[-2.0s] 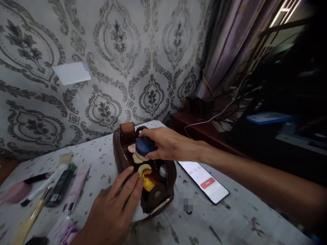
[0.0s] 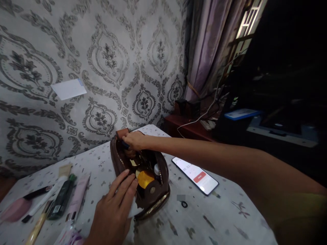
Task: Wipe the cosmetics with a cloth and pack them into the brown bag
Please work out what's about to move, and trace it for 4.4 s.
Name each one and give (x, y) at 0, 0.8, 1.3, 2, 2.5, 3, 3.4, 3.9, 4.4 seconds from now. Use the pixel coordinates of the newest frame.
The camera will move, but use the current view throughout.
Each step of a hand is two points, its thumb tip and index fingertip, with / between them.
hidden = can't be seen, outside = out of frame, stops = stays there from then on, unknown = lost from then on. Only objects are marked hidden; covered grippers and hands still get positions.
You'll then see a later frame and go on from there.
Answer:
white wiping cloth: (134, 209) (135, 208) (134, 208) (111, 216) outside outside outside outside (76, 204)
left hand: (117, 206)/(137, 180) (117, 209)/(138, 180) (119, 204)/(137, 181) (104, 214)/(115, 185) outside/(82, 226) outside outside outside (75, 209)/(71, 201)
right hand: (129, 147)/(126, 141) (130, 156)/(131, 155) (133, 154)/(131, 156) (121, 145)/(125, 149) outside outside outside outside outside

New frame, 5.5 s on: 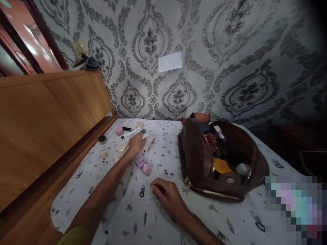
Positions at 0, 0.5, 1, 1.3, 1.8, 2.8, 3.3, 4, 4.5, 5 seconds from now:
white wiping cloth: (143, 137) (139, 129) (136, 120) (150, 157) (157, 181) (125, 173) (144, 202) (149, 184) (139, 164) (133, 158)
cream tube with white cap: (139, 126) (140, 123) (140, 119) (159, 147) (155, 163) (134, 197) (153, 187) (158, 189) (154, 185) (159, 190)
left hand: (145, 139)/(143, 136) (143, 127)/(140, 125) (140, 124)/(139, 124) (152, 160)/(152, 148) (160, 181)/(156, 156) (135, 157)/(139, 164) (151, 175)/(154, 177) (159, 183)/(160, 182) (140, 160)/(141, 167) (132, 159)/(128, 155)
right hand: (153, 186)/(152, 192) (153, 185)/(152, 191) (153, 184)/(152, 190) (162, 166)/(157, 161) (157, 178)/(152, 177) (145, 200)/(136, 198) (153, 189)/(145, 181) (164, 179)/(150, 173) (158, 180)/(153, 175) (160, 180)/(154, 178)

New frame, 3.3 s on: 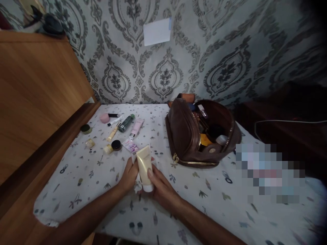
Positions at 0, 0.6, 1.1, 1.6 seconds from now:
white wiping cloth: (138, 182) (142, 165) (130, 149) (122, 144)
cream tube with white cap: (146, 167) (151, 168) (147, 165) (152, 169)
left hand: (143, 156)/(146, 158) (152, 163)/(153, 161) (131, 144)/(132, 152) (122, 145)/(117, 142)
right hand: (147, 169)/(137, 163) (156, 159)/(142, 155) (151, 160)/(145, 156) (153, 160)/(146, 159)

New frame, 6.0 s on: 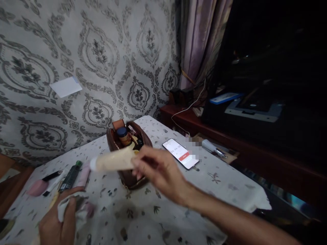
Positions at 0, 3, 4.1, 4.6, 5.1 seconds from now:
white wiping cloth: (72, 206) (107, 205) (107, 206) (107, 205) (108, 203)
left hand: (70, 198)/(78, 190) (108, 205)/(111, 197) (108, 205)/(110, 196) (108, 205)/(111, 197) (110, 202)/(112, 195)
right hand: (133, 161)/(135, 170) (118, 138)/(115, 133) unknown

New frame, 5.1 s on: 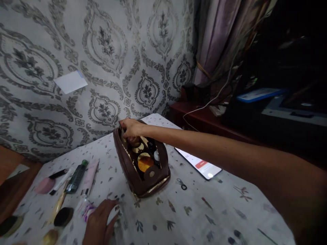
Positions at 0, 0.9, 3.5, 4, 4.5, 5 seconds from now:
white wiping cloth: (113, 214) (65, 187) hidden outside (87, 235) (85, 242)
dark green bottle: (77, 178) (66, 182) hidden (117, 228) outside outside
left hand: (116, 214)/(118, 204) (64, 191)/(69, 185) unknown

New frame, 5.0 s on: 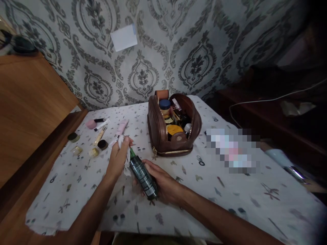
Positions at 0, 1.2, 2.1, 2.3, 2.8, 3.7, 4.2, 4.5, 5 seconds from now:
white wiping cloth: (125, 155) (161, 188) (150, 167) (162, 188) (136, 152) (140, 157) (146, 167) (146, 165) (135, 154)
dark green bottle: (143, 176) (146, 163) (152, 167) (151, 164) (151, 171) (149, 169) (150, 168) (150, 167) (150, 172)
left hand: (128, 135)/(132, 143) (156, 195)/(165, 180) (146, 177)/(158, 167) (158, 198)/(170, 188) (132, 156)/(137, 147) (135, 162)/(141, 150) (139, 172)/(148, 160) (141, 174)/(150, 161) (131, 160)/(138, 148)
right hand: (144, 163)/(137, 166) (151, 155)/(147, 163) (150, 154)/(148, 163) (152, 151)/(146, 160) (148, 161)/(145, 162) (149, 158)/(146, 163) (150, 156)/(143, 161) (151, 157)/(147, 161) (148, 161)/(145, 165)

